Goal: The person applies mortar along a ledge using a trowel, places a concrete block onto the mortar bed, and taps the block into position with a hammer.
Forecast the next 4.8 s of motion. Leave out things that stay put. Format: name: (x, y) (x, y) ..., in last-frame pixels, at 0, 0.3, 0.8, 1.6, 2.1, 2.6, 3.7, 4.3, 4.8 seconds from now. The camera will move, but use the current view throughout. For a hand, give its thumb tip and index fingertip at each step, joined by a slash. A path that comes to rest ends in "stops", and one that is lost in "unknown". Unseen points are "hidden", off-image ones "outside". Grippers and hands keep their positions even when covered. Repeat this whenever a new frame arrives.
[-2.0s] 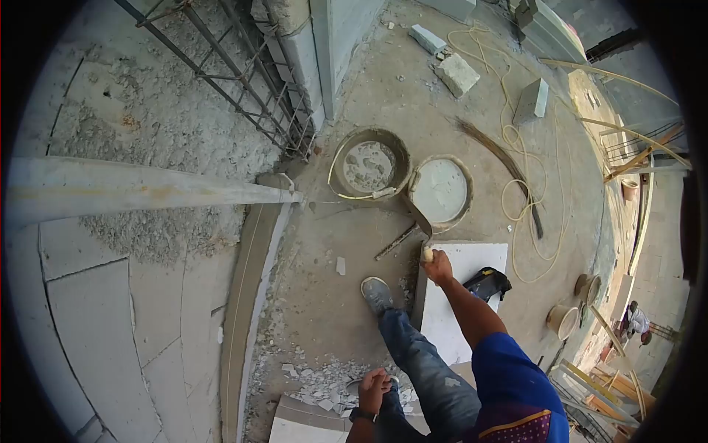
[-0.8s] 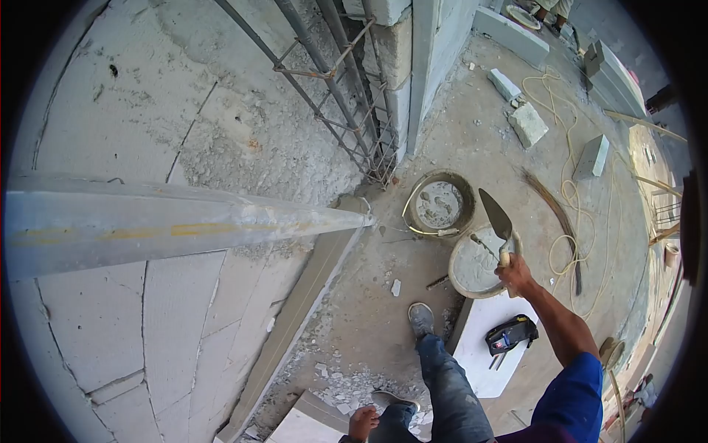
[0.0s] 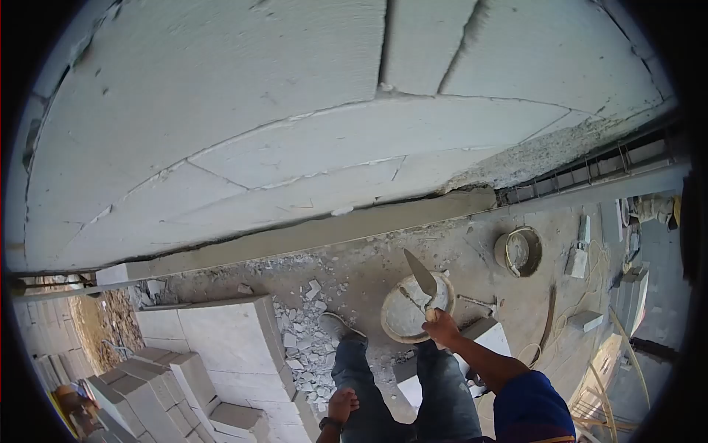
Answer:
pointed trowel with wooden handle: (427, 290) (337, 296) (250, 309) (270, 288) (266, 275) (270, 284) (276, 285) (267, 285) (264, 288)
bucket of pale mortar: (417, 308) (357, 303) (280, 290) (282, 286) (296, 283) stops
left hand: (351, 392)/(352, 393) (309, 404)/(313, 405) (327, 413)/(334, 415) (229, 331)/(231, 332) (236, 309)/(235, 308) (218, 305)/(217, 302) (218, 296)/(220, 295) (213, 294)/(215, 293) (211, 294)/(214, 293)
right hand: (425, 325)/(432, 321) (350, 326)/(356, 316) (268, 322)/(267, 309) (288, 301)/(287, 289) (274, 289)/(277, 278) (274, 302)/(277, 298) (290, 302)/(291, 290) (275, 305)/(281, 296) (269, 297)/(272, 298)

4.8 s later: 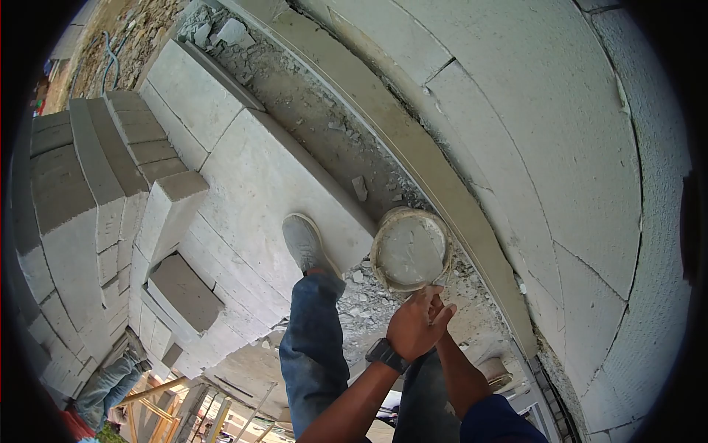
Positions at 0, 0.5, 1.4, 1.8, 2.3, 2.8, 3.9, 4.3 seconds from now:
pointed trowel with wooden handle: (427, 271) (411, 254) (341, 106) (289, 36) (350, 94) (409, 160) (275, 39) (295, 66)
left hand: (451, 309)/(440, 292) (454, 310)/(441, 291) (398, 251)/(392, 244) (316, 184)/(323, 185) (334, 192)/(341, 193) (400, 253)/(397, 244) (246, 180)/(268, 188) (246, 190)/(275, 197)
right hand: (428, 295)/(421, 288) (405, 276)/(407, 274) (347, 155)/(347, 146) (303, 68)/(311, 53) (356, 131)/(365, 110) (409, 191)/(420, 169) (264, 57)/(278, 62) (280, 85)/(295, 89)

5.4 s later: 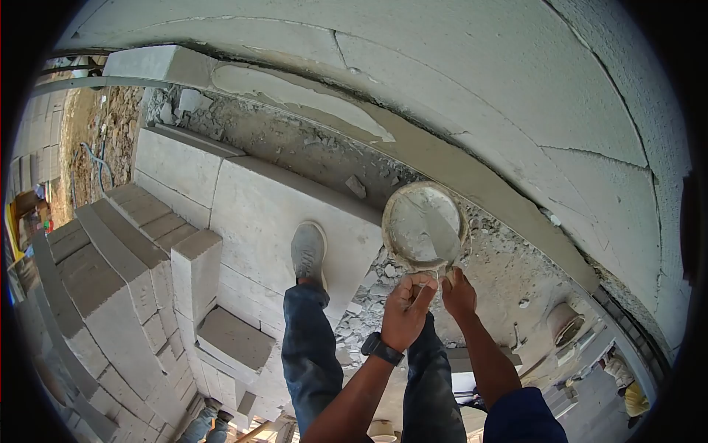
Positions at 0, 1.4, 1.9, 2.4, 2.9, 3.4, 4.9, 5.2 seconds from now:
pointed trowel with wooden handle: (445, 246) (230, 89) (222, 91) (211, 96) (247, 113) (311, 139) (364, 143) (346, 157)
left hand: (430, 283)/(429, 282) (351, 301)/(348, 289) (360, 313)/(365, 311) (375, 325)/(381, 323) (396, 337)/(401, 333) (420, 350)/(423, 346) (410, 354)/(406, 337) (383, 372)/(387, 357)
right hand: (443, 278)/(455, 267) (247, 109)/(249, 90) (223, 116)/(231, 111) (206, 120)/(218, 116) (236, 140)/(250, 137) (300, 171)/(314, 164) (363, 172)/(370, 151) (341, 177)/(339, 185)

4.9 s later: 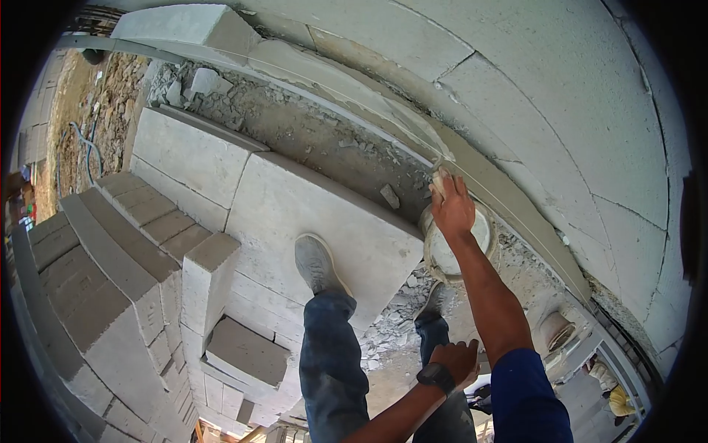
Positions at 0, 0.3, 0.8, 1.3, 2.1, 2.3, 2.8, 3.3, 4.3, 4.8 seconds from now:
pointed trowel with wooden handle: (437, 162) (421, 174) (304, 106) (269, 77) (430, 176) (451, 191) (465, 200) (468, 253) (486, 203) (440, 170)
left hand: (475, 364)/(468, 349) (448, 383)/(445, 369) (460, 368)/(456, 355) (438, 371)/(435, 359) (460, 372)/(452, 366) (459, 374)/(450, 366) (460, 372)/(450, 361) (463, 366)/(452, 352) (480, 337)/(471, 327) (456, 349)/(440, 335)
right hand: (434, 190)/(442, 171) (417, 195)/(409, 201) (301, 120)/(297, 134) (248, 105)/(265, 103) (406, 197)/(414, 199) (431, 208)/(432, 213) (452, 221)/(449, 225) (462, 277)/(471, 272) (488, 224)/(493, 210) (435, 200)/(437, 201)

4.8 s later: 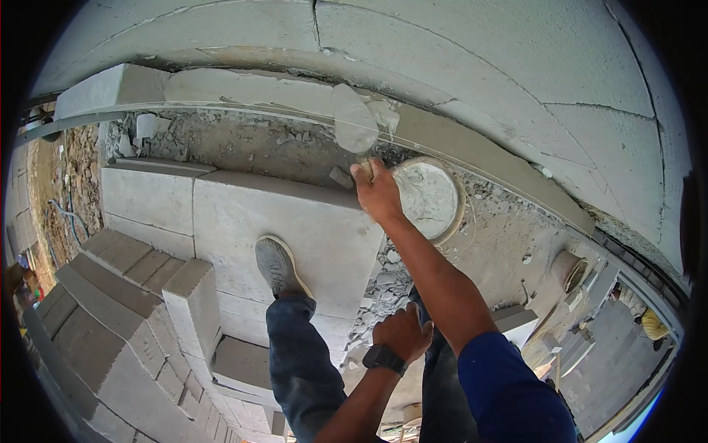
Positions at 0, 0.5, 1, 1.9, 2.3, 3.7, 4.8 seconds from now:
pointed trowel with wooden handle: (357, 135) (368, 154) (224, 123) (402, 165) (438, 218) (110, 142) (123, 146)
left hand: (430, 324)/(410, 311) (404, 340)/(387, 329) (397, 350)/(392, 347) (409, 342)/(391, 333) (426, 331)/(413, 321) (264, 291)/(271, 272) (223, 329)/(226, 319)
right hand: (359, 168)/(368, 168) (367, 174)/(361, 182) (223, 141)/(229, 152) (394, 197)/(399, 199) (434, 248)/(444, 237) (98, 175)/(112, 163) (118, 169)/(127, 175)

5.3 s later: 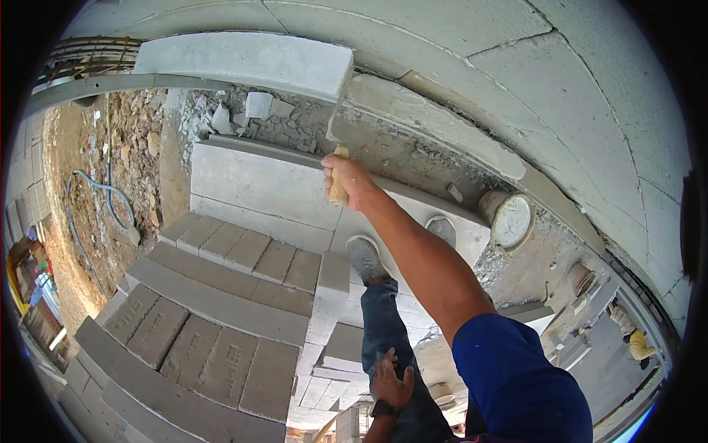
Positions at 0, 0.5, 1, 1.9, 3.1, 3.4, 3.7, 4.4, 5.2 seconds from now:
pointed trowel with wooden handle: (335, 124) (344, 124) (333, 173) (381, 106) (342, 150) (367, 169) (359, 129) (341, 121) (314, 156)
left hand: (409, 368)/(391, 351) (397, 365)/(388, 352) stops
right hand: (326, 161)/(330, 163) (339, 158)/(339, 156) (335, 230)/(334, 222) (328, 134)/(344, 133) (275, 227)/(308, 194) (329, 211)/(338, 210) (325, 161)/(334, 169) (299, 158)/(316, 159) (260, 199)/(291, 184)

